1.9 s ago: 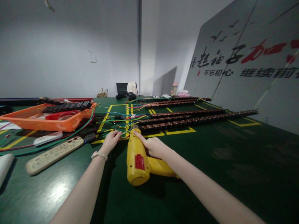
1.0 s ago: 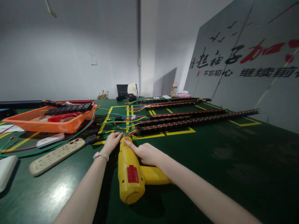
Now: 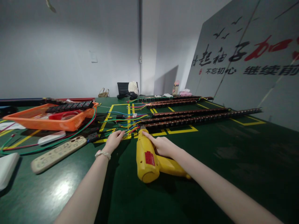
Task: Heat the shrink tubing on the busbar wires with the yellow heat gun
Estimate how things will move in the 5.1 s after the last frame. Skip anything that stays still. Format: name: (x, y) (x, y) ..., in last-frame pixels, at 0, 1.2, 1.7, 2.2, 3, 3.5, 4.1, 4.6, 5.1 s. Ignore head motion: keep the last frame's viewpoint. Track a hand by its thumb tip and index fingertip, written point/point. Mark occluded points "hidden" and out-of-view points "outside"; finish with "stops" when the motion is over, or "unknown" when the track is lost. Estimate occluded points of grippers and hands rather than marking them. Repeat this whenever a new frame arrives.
yellow heat gun: (149, 159) (133, 166) (133, 165) (142, 156) (137, 166) (136, 164) (148, 159) (143, 164) (137, 168)
right hand: (155, 148)/(144, 131) (140, 152)/(127, 136) (142, 151)/(129, 135) (149, 144)/(137, 130) (142, 152)/(129, 136) (142, 152)/(130, 135) (154, 147)/(142, 131) (147, 151)/(134, 135) (143, 153)/(128, 138)

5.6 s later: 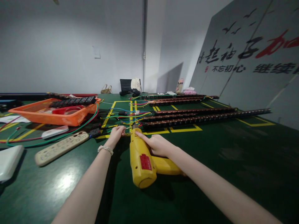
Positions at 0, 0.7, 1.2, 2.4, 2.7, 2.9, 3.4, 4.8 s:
yellow heat gun: (144, 161) (142, 162) (137, 162) (148, 153) (148, 155) (143, 158) (138, 161) (137, 163)
right hand: (150, 147)/(136, 132) (147, 148)/(134, 133) (143, 148)/(130, 133) (154, 140)/(147, 129) (153, 143)/(152, 142) (149, 145)/(148, 144) (144, 148)/(143, 147) (143, 150)/(142, 148)

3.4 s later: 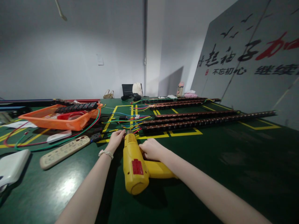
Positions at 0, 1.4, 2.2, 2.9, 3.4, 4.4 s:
yellow heat gun: (137, 166) (137, 167) (149, 159) (141, 165) (141, 164) (143, 164)
right hand: (143, 152)/(143, 151) (142, 154)/(141, 152) (154, 148)/(153, 148) (146, 152)/(146, 152) stops

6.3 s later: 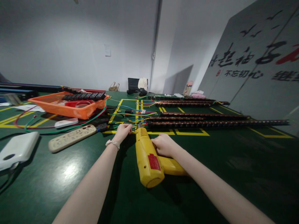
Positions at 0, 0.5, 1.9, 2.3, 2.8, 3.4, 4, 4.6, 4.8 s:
yellow heat gun: (150, 160) (147, 162) (143, 161) (142, 161) (152, 155) (145, 163) (147, 158) (157, 156) (153, 160)
right hand: (155, 148)/(154, 148) (152, 150)/(151, 148) (149, 149)/(149, 147) (149, 149)/(148, 147) (158, 145)/(158, 145) (151, 151)/(150, 149) (153, 148)/(153, 147) (161, 146)/(160, 146) (157, 149)/(157, 148)

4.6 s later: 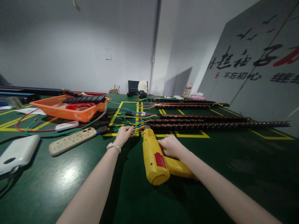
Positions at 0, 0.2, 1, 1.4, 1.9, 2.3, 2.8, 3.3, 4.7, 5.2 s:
yellow heat gun: (157, 159) (153, 163) (147, 165) (147, 164) (157, 159) (158, 159) (157, 160) (145, 160) (155, 155) (152, 156)
right hand: (161, 148)/(161, 148) (157, 151)/(157, 151) (152, 152)/(152, 151) (153, 152)/(152, 152) (162, 148)/(161, 149) (163, 148)/(161, 149) (161, 149)/(160, 150) (150, 148)/(149, 147) (161, 145)/(160, 146) (157, 146)/(156, 145)

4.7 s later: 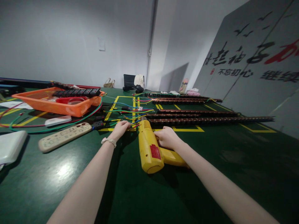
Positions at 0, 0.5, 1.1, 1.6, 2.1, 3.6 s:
yellow heat gun: (152, 149) (150, 150) (141, 155) (142, 155) (142, 152) (148, 149)
right hand: (158, 140)/(157, 140) (154, 140)/(153, 139) (149, 143)/(138, 124) (149, 144)/(138, 125) (151, 142)/(142, 123) (155, 139)/(147, 121)

